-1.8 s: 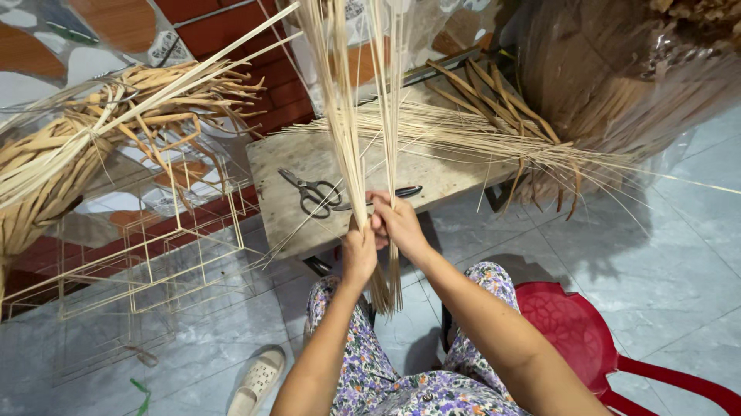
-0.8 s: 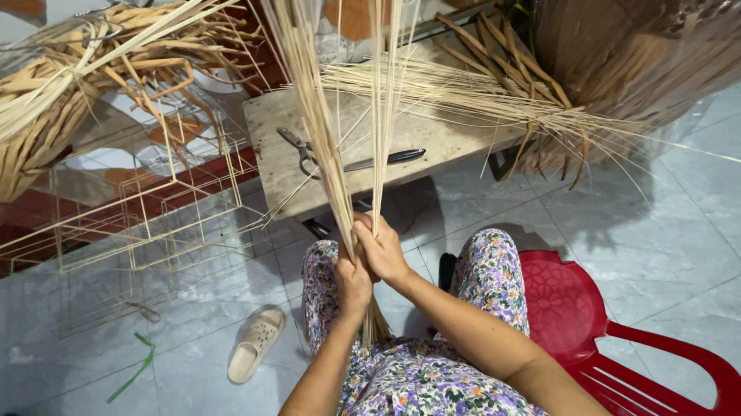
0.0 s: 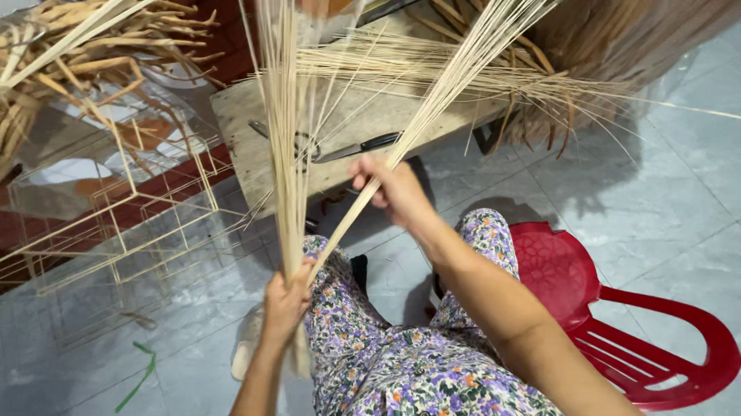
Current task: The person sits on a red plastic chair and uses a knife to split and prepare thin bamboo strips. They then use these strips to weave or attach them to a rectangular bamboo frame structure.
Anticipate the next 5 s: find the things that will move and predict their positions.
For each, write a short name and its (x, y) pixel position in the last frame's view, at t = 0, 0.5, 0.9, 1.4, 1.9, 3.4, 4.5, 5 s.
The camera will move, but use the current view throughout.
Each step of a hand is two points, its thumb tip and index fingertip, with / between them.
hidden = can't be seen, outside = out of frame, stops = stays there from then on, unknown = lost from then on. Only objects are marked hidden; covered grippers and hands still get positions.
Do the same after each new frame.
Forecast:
thick bunch of bamboo strips: (287, 185) (245, 236) (226, 283) (178, 299) (158, 301) (180, 281) (256, 250) (171, 220)
thin bunch of bamboo strips: (399, 150) (382, 184) (352, 235) (305, 237) (295, 236) (301, 222) (352, 239) (277, 195)
scissors: (299, 146) (299, 146) (299, 146) (299, 146) (280, 136) (409, 78) (509, 135) (436, 145)
left hand: (305, 270)/(313, 264) (270, 336)/(284, 339) (263, 392)/(275, 398) (250, 413)/outside outside (253, 396)/(260, 392) (267, 381)/(272, 379) (256, 326)/(265, 326)
right hand: (367, 159)/(355, 173) (396, 137)/(382, 150) (410, 153)/(391, 157) (354, 162)/(348, 155) (311, 150)/(308, 143) (420, 100)/(408, 86) (504, 153)/(495, 133) (437, 158)/(440, 139)

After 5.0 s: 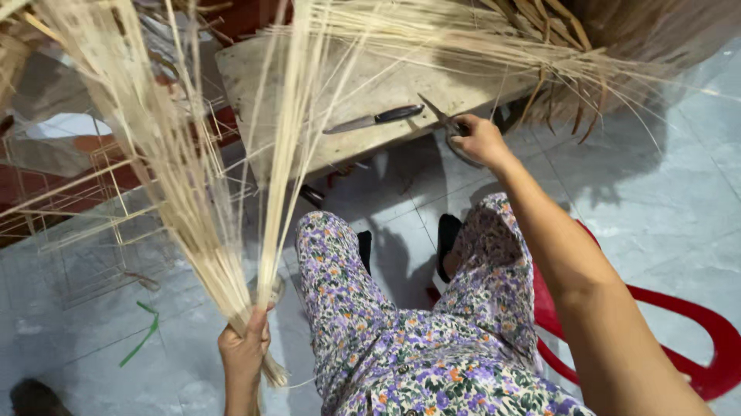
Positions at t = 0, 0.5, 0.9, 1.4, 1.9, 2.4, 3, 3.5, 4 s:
thick bunch of bamboo strips: (174, 196) (205, 193) (140, 209) (264, 140) (306, 111) (342, 115) (328, 109) (382, 88) (388, 103)
thin bunch of bamboo strips: (284, 173) (289, 169) (246, 159) (321, 123) (329, 96) (429, 110) (470, 88) (487, 66) (465, 62)
scissors: (452, 127) (439, 96) stops
left hand: (260, 308)/(270, 308) (278, 288)/(289, 285) (262, 287)/(274, 280) (301, 263)/(309, 264) (316, 227)/(320, 224) (354, 201)/(358, 209) (346, 183)/(350, 198) (380, 173)/(374, 174) (396, 165)/(393, 176)
right hand: (452, 141)/(455, 121) (447, 104)/(449, 91) (328, 149)/(324, 130) (337, 127)/(335, 118) (354, 178)/(333, 183) (373, 176)/(359, 185) (456, 105)/(455, 113) (463, 75)/(467, 82) (461, 117)/(459, 101)

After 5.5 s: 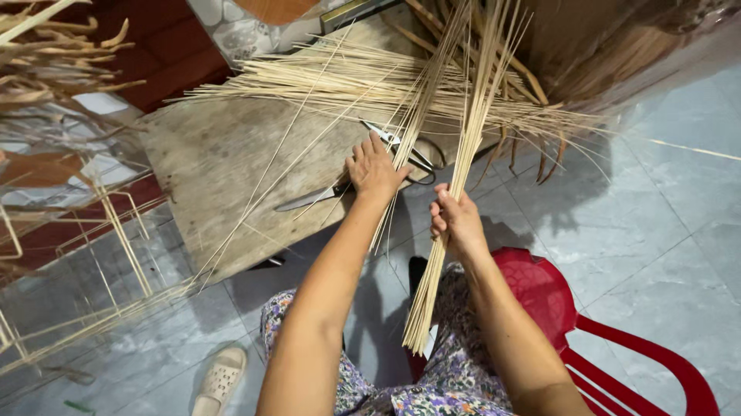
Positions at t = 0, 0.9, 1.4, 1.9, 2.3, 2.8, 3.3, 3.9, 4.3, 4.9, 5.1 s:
thick bunch of bamboo strips: (465, 156) (435, 113) (412, 113) (407, 118) (391, 147) stops
thin bunch of bamboo strips: (419, 116) (380, 105) (379, 111) (367, 114) (372, 134) stops
bundle of dried stalks with cane coil: (29, 64) (29, 64) (29, 64) (29, 64) (29, 64) outside outside outside outside (414, 160) (566, 209)
white string: hidden hidden hidden hidden hidden hidden (13, 113) (65, 114) (405, 62) (618, 250) (641, 232)
left hand: (410, 169)/(370, 132) (358, 147)/(351, 148) (350, 167)/(347, 149) (350, 176)/(343, 156) (69, 310)/(41, 294) outside outside outside outside (477, 201)/(511, 110) (586, 251)/(640, 183)
right hand: (443, 192)/(439, 191) (434, 108)/(445, 95) (420, 123)/(440, 100) (387, 158)/(394, 134) (415, 214)/(411, 201) (422, 233)/(417, 222) (383, 229)/(377, 220) (48, 130)/(34, 124) (474, 123)/(447, 102) (569, 302)/(573, 290) (565, 299)/(565, 266)

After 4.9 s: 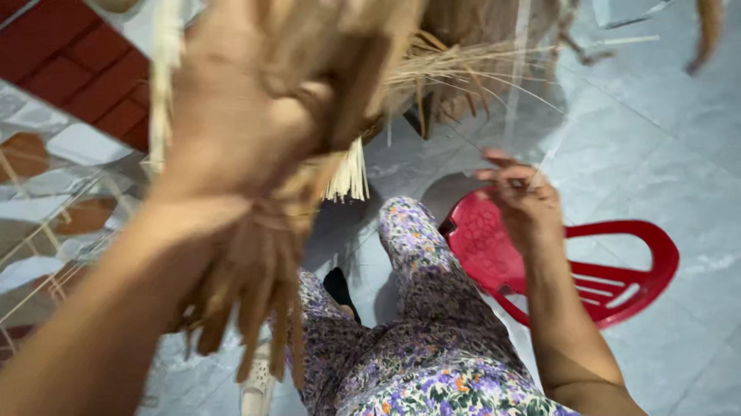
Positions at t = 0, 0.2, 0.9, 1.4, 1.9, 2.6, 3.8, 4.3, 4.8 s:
bundle of dried stalks with cane coil: (307, 92) (472, 107) (552, 145) outside outside outside outside hidden hidden
large rectangular frame: (52, 254) (52, 254) (52, 254) (52, 254) (52, 254) (52, 254) (52, 254) (52, 254) (18, 383)
white string: (533, 127) (551, 106) (609, 39) (488, 188) (479, 205) (591, 221) hidden hidden hidden
left hand: (314, 78)/outside (471, 121)/(479, 41) (516, 198)/(544, 109) outside outside outside (311, 274)/(304, 267) (88, 368)/(60, 368) (145, 361)/(121, 358)
right hand: (505, 188)/(503, 174) (503, 187)/(498, 161) (512, 182)/(498, 160) (471, 225)/(456, 225) (471, 220)/(455, 226) (551, 202)/(530, 200) outside (343, 131)/(335, 131) (339, 177)/(333, 176)

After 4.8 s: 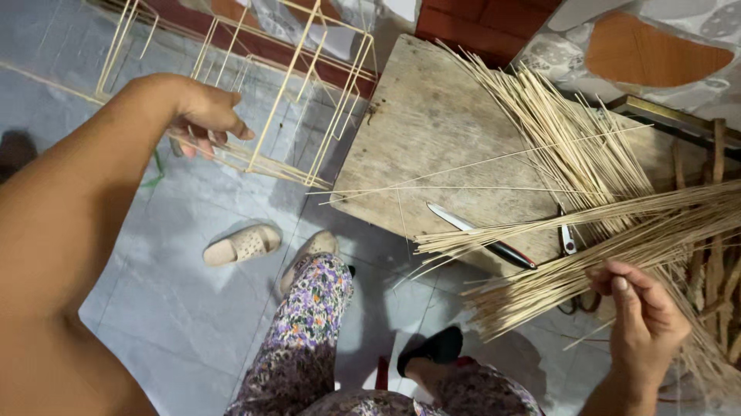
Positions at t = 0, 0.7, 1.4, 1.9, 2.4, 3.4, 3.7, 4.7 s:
large rectangular frame: (220, 87) (197, 62) (242, 37) outside (215, 15) (135, 161) (135, 188) (164, 147)
left hand: (251, 133)/(235, 96) (171, 142)/(170, 138) (221, 136)/(200, 131) (229, 128)/(203, 115) (227, 145)/(228, 136) (130, 295)/(113, 274) (134, 324)/(112, 307) (26, 243)/(29, 229)
right hand: (620, 278)/(614, 267) (484, 235)/(481, 210) (377, 43)/(391, 7) (389, 21)/outside (352, 92)/(363, 37) (372, 175)/(365, 167) (350, 171)/(348, 161) (298, 156)/(287, 157)

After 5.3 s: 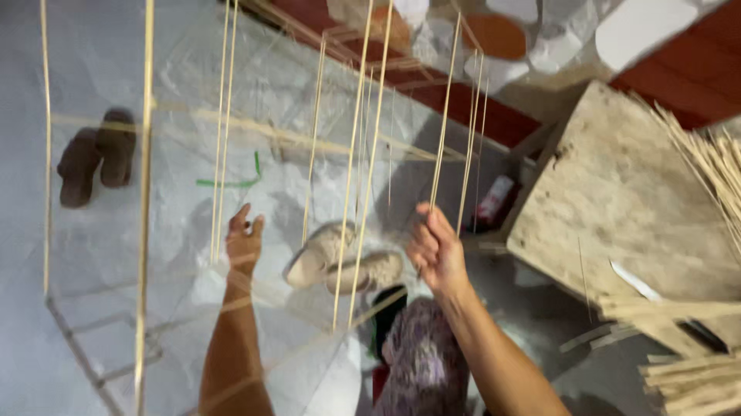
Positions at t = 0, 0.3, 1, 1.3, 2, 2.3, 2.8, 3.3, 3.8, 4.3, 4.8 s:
large rectangular frame: (278, 173) (280, 142) (289, 144) (276, 145) (353, 141) (351, 133) stops
rectangular frame: (261, 98) (261, 98) (271, 138) (216, 281) (185, 361) (177, 350) outside (339, 100) (353, 110) (397, 104) (375, 133)
green plastic strip: (241, 184) (241, 184) (236, 185) (185, 266) (241, 395) (229, 389) (248, 359) (487, 252) (449, 278) (440, 261) hidden
left hand: (261, 218)/(247, 205) (291, 174)/(271, 153) (270, 202)/(268, 203) (249, 323)/(246, 325) (229, 336)/(180, 351) (190, 333)/(154, 340) outside (84, 197)/(123, 113) (203, 138)/(223, 126) (284, 148)/(284, 140) (351, 232)/(349, 215)
right hand: (434, 212)/(421, 208) (435, 207)/(421, 204) (439, 205)/(425, 198) (381, 203)/(368, 199) (354, 202)/(358, 190) (429, 257)/(417, 249) (513, 347)/(496, 323) (602, 239)/(552, 196) (458, 238)/(463, 227) (450, 241)/(447, 235) (464, 284)/(467, 264)

